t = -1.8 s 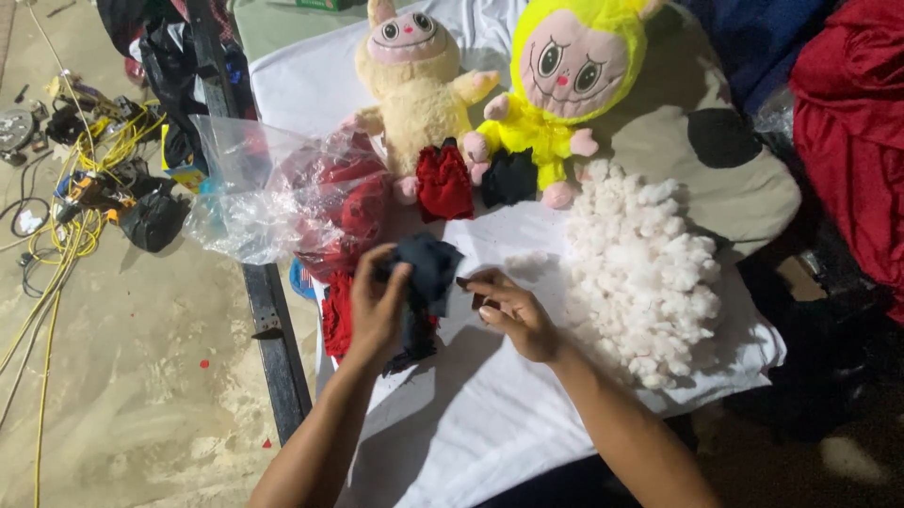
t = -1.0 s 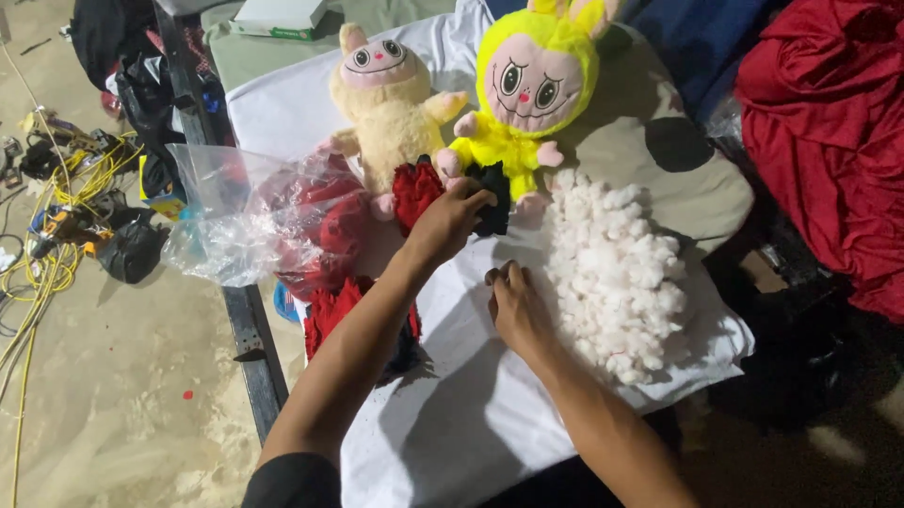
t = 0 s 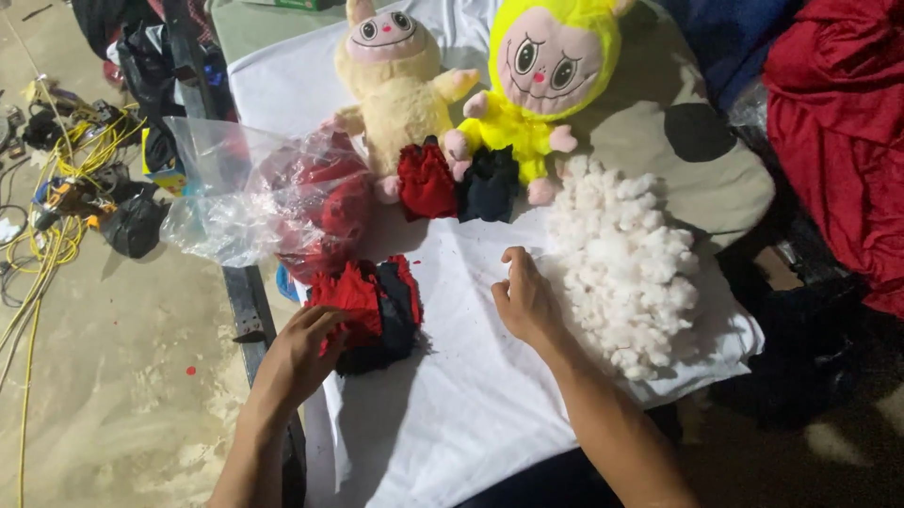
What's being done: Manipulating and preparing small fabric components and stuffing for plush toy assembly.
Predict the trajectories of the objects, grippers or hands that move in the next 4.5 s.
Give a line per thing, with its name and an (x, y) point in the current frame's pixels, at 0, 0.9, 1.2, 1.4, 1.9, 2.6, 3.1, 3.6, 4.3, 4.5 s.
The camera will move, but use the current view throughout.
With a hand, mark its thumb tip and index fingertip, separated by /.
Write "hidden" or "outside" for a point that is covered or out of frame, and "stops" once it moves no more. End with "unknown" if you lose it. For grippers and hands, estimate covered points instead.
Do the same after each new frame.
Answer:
red fabric pouch: (345, 302) (343, 294) (343, 296) (338, 296) (343, 298) (347, 304) (350, 306) (341, 317) (366, 282) (482, 270)
left hand: (347, 334)/(354, 318) (325, 339)/(331, 332) (328, 330)/(321, 303) (310, 324)/(315, 311) (324, 335)/(321, 319) (344, 342)/(356, 332) (348, 346)/(349, 333) (291, 331)/(289, 310) (359, 292)/(362, 272) (458, 293)/(466, 274)
right hand: (507, 282)/(506, 262) (502, 270)/(502, 271) (495, 276)/(488, 280) (496, 271)/(488, 281) (489, 273)/(495, 278) (490, 287)/(495, 285) (490, 287)/(493, 285) (490, 286)/(492, 282) (462, 301)/(488, 304) (458, 311)/(470, 284)

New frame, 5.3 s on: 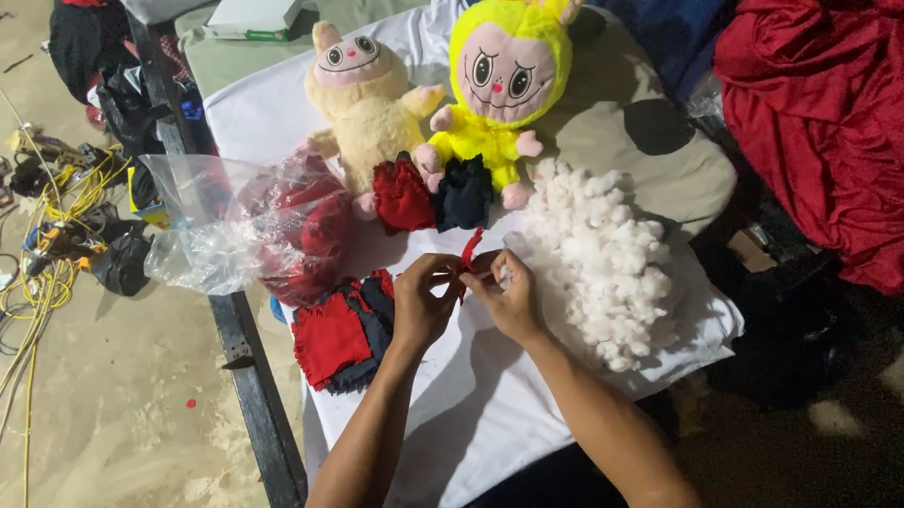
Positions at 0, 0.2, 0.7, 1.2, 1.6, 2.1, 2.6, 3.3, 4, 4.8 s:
red fabric pouch: (469, 258) (472, 258) (463, 250) (464, 259) (458, 256) (461, 255) (461, 265) (457, 268) (468, 287) (465, 284)
small tuft of white stuffing: (503, 278) (504, 276) (493, 269) hidden hidden hidden hidden (463, 257) hidden hidden
left hand: (462, 278)/(462, 264) (462, 275)/(462, 267) (452, 263)/(450, 259) (465, 266)/(466, 257) (466, 263)/(464, 256) (468, 265)/(467, 253) (466, 262)/(464, 252) (441, 254)/(441, 251) (460, 263)/(465, 261) (458, 260)/(460, 256)
right hand: (461, 273)/(499, 285) (469, 274)/(496, 282) (500, 262)/(478, 263) (469, 264)/(474, 257) (478, 259)/(472, 256) (475, 259)/(473, 260) (476, 285)/(466, 274) (469, 274)/(467, 254) (456, 298)/(475, 299) (455, 295)/(482, 304)

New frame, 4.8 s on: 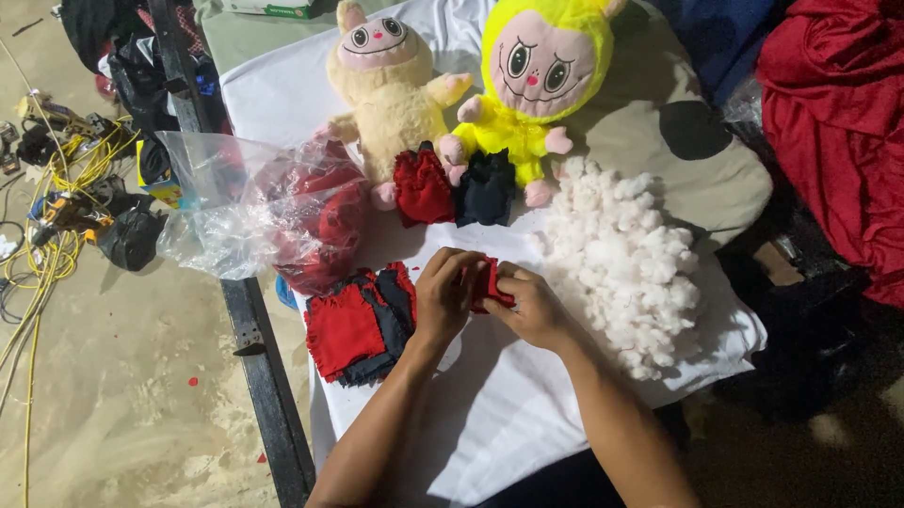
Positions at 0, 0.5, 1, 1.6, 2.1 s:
red fabric pouch: (489, 285) (493, 246) (494, 246) (476, 263) (477, 267)
left hand: (483, 260)/(486, 256) (471, 255)/(456, 221) (481, 266)/(472, 235) (466, 251)/(468, 239) (458, 257)/(468, 243)
right hand: (477, 296)/(505, 306) (498, 269)/(511, 266) (494, 271)/(499, 279) (482, 287)/(490, 298) (494, 293)/(502, 311)

